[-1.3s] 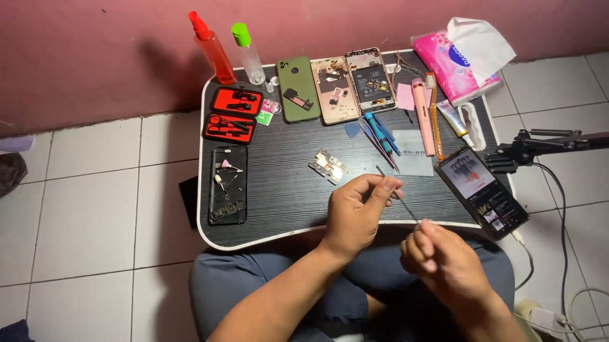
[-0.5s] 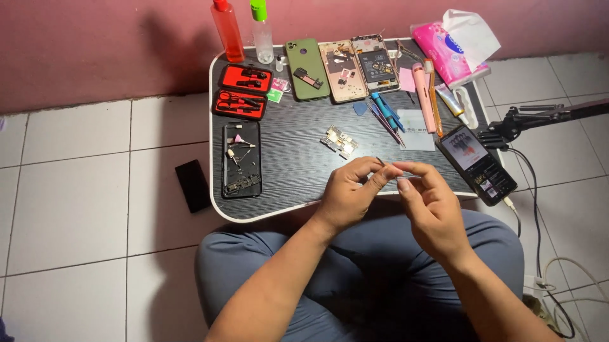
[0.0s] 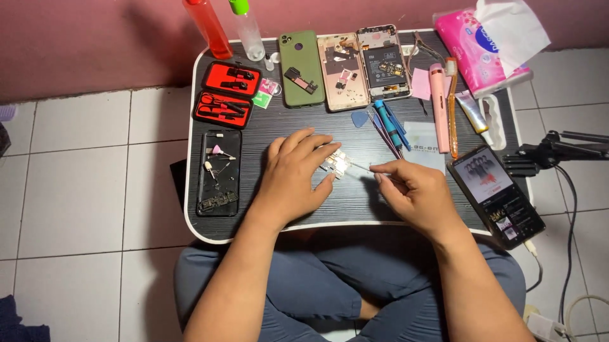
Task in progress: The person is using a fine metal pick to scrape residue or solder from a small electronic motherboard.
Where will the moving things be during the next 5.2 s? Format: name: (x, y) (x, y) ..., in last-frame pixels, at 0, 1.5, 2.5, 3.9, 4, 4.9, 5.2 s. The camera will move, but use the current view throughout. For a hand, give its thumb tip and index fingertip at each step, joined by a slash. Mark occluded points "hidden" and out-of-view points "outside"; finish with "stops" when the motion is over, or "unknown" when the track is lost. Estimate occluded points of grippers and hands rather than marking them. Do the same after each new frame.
left hand: (330, 178)/(339, 148) (326, 186)/(327, 135) (329, 180)/(334, 148) (330, 171)/(333, 157) stops
right hand: (383, 180)/(375, 170) (381, 181)/(379, 176) (371, 185)/(371, 181) (368, 175)/(372, 174) (371, 178)/(373, 174) (370, 184)/(376, 183) (371, 184)/(377, 185)

